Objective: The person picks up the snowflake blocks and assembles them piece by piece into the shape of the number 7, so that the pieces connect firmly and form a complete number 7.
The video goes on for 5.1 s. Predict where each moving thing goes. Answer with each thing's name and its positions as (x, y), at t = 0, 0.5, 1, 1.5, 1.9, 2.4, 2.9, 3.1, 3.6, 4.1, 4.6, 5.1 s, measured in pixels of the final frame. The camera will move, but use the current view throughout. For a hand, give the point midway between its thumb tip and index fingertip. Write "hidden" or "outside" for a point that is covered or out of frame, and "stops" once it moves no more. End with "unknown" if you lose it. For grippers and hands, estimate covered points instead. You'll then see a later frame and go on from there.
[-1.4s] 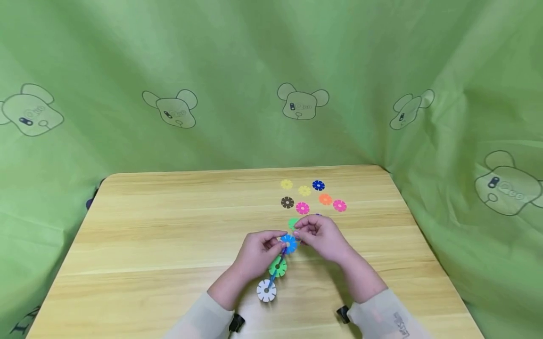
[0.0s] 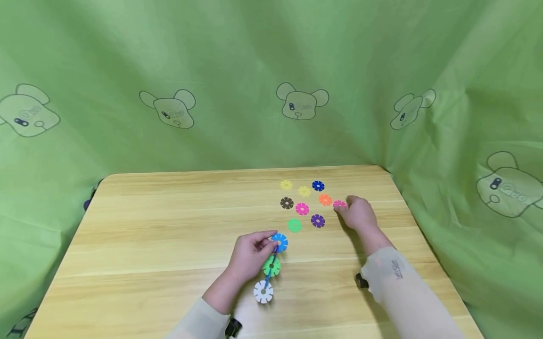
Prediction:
pink snowflake block: (339, 205) (341, 205) (342, 207) (336, 212) (328, 214) (316, 219) (301, 227) (297, 231) (290, 236) stops
right hand: (355, 201) (354, 204) (353, 204) (350, 208) (343, 211) (331, 215) (317, 225) (312, 229) (307, 236) (306, 236) stops

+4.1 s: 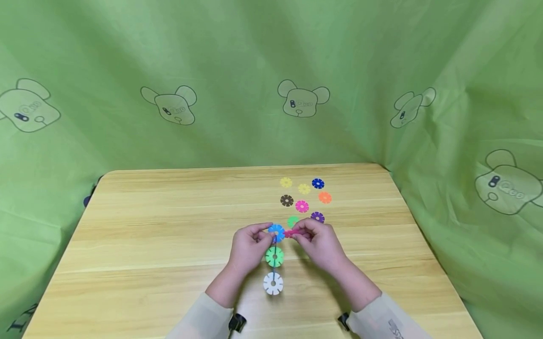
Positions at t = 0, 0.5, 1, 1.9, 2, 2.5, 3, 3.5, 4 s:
light blue snowflake block: (277, 233) (277, 234) (279, 235) (277, 234) (276, 236) (264, 238) stops
pink snowflake block: (291, 233) (291, 234) (289, 234) (289, 234) (287, 234) (279, 237) stops
left hand: (287, 229) (288, 230) (289, 231) (297, 231) (298, 234) (291, 235) stops
right hand: (306, 233) (304, 234) (303, 235) (304, 235) (303, 235) (308, 230) (331, 211) (330, 215) (330, 216)

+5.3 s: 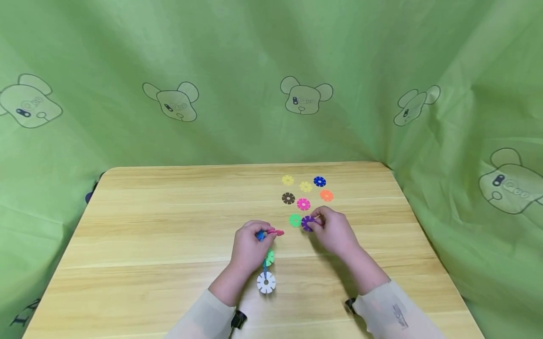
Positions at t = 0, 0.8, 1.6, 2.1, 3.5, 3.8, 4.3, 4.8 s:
purple snowflake block: (309, 223) (297, 228) (293, 232) (293, 232) (292, 235) (293, 235) (287, 234) (285, 232)
right hand: (323, 220) (313, 225) (308, 228) (308, 228) (307, 230) (307, 229) (315, 213) (310, 215)

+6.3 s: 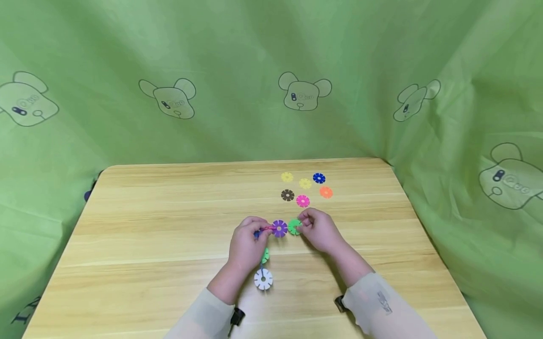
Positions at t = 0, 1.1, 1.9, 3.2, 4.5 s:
chain of interlocked snowflake blocks: (265, 256) (264, 255) (265, 255) (269, 258) (257, 279)
green snowflake block: (294, 226) (293, 226) (294, 226) (294, 227) (284, 232)
right hand: (310, 223) (309, 226) (308, 227) (309, 228) (339, 185)

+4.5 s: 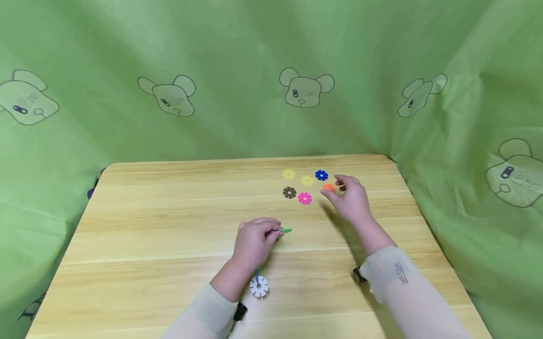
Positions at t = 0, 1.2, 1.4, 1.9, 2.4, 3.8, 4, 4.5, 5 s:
orange snowflake block: (328, 189) (329, 189) (330, 190) (330, 195) (317, 200) (292, 223) stops
right hand: (342, 182) (341, 187) (342, 188) (342, 193) (331, 196) (307, 218) stops

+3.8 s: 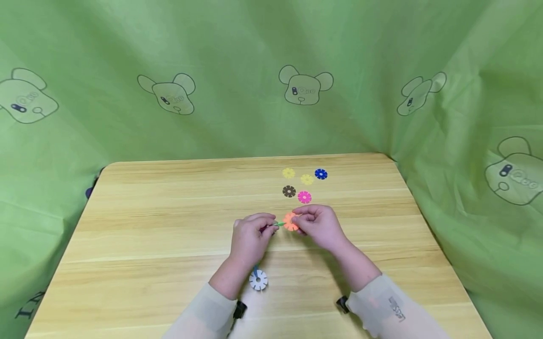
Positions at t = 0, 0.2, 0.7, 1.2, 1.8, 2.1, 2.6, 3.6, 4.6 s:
orange snowflake block: (292, 221) (292, 222) (291, 223) (290, 224) (286, 225) (287, 227) (287, 229) (284, 228) (281, 226)
pink snowflake block: (305, 197) (305, 197) (305, 197) (305, 197) (305, 197) (304, 196) (305, 196) (308, 205) (302, 209)
right hand: (307, 216) (307, 217) (306, 219) (306, 219) (323, 192) (318, 193) (317, 195) (323, 202) (317, 207)

